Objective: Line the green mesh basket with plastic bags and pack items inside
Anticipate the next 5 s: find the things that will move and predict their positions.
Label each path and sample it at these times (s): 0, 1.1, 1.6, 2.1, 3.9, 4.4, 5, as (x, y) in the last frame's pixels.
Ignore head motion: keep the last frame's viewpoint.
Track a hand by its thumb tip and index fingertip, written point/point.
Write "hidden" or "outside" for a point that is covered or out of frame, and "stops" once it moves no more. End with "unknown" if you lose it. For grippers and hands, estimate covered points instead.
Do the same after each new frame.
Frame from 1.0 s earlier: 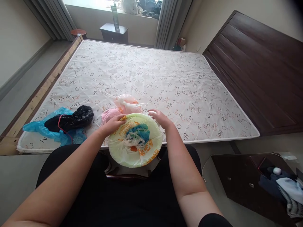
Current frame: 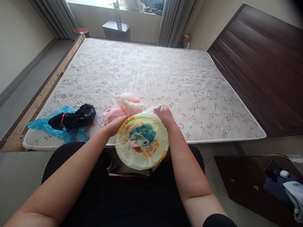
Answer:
green mesh basket: (142, 142) (138, 134) (145, 132) (147, 117) (135, 113) stops
white plastic bag with orange print and teal contents: (142, 140) (138, 134) (142, 134) (144, 121) (137, 111) (137, 110) (135, 105)
left hand: (131, 115)/(136, 122) (123, 115)/(122, 112) (124, 124)/(122, 122) (124, 118)/(123, 115) (112, 106)/(111, 108) (94, 98)/(102, 100) (128, 107)/(132, 114)
right hand: (155, 108)/(155, 110) (151, 114)/(152, 112) (160, 116)/(159, 117) (165, 109)/(165, 111) (171, 113)/(172, 109) (180, 105)/(176, 100) (142, 111)/(132, 103)

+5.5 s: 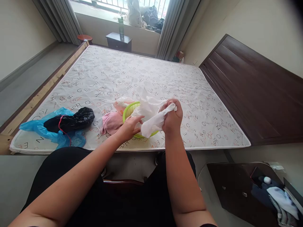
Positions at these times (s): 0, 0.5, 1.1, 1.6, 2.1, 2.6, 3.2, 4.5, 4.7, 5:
white plastic bag with orange print and teal contents: (151, 115) (157, 114) (144, 122) (147, 120) (144, 116) (138, 120) (143, 123) (139, 124) stops
left hand: (143, 128)/(145, 118) (140, 124)/(134, 129) (148, 127)/(147, 107) (147, 128)/(152, 121) (151, 131)/(152, 118) (152, 133)/(149, 135) (145, 122)/(140, 122) (141, 125)/(141, 125) (142, 128)/(144, 126) (140, 126)/(144, 125)
right hand: (170, 100)/(167, 106) (190, 99)/(189, 104) (147, 124)/(146, 126) (153, 106)/(153, 109) (150, 113)/(151, 122) (134, 128)/(134, 124) (152, 112)/(152, 118) (142, 126)/(138, 116) (142, 122)/(135, 121) (141, 119)/(140, 124)

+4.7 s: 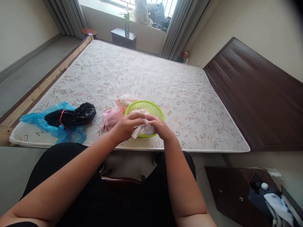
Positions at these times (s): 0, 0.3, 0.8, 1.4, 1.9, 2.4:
white plastic bag with orange print and teal contents: (143, 125) (143, 124) (148, 121) (145, 120) (143, 121) (140, 121)
left hand: (145, 127)/(148, 126) (144, 125)/(148, 125) (138, 129)/(144, 130) (123, 132)/(124, 134) (127, 127)/(128, 129) (131, 129)/(133, 125)
right hand: (145, 121)/(139, 120) (145, 118)/(143, 123) (165, 108)/(164, 115) (171, 116)/(170, 120) (155, 120)/(155, 113) (149, 123)/(147, 122)

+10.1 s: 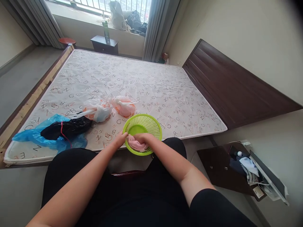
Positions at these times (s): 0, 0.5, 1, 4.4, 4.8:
green mesh basket: (143, 133) (148, 139) (149, 137) (139, 133) (132, 121)
pink cloth: hidden (138, 133) (146, 150) (145, 128) (136, 126)
left hand: (129, 134)/(131, 133) (136, 135)/(137, 132) (135, 135)/(137, 134) (129, 131)/(131, 133) unknown

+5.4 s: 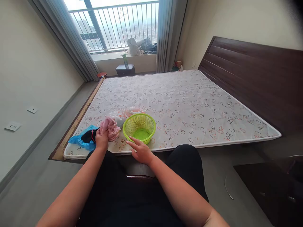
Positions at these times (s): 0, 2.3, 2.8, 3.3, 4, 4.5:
pink cloth: (110, 129) (119, 139) stops
blue plastic bag: (80, 140) (80, 140) (80, 140) (81, 141) (79, 147) (78, 139)
left hand: (109, 130)/(106, 128) (93, 140)/(93, 143) (101, 142)/(99, 143) (102, 144)/(100, 144) (96, 136)/(98, 135) (77, 120)/(77, 115)
right hand: (133, 150)/(125, 142) (134, 148)/(130, 149) stops

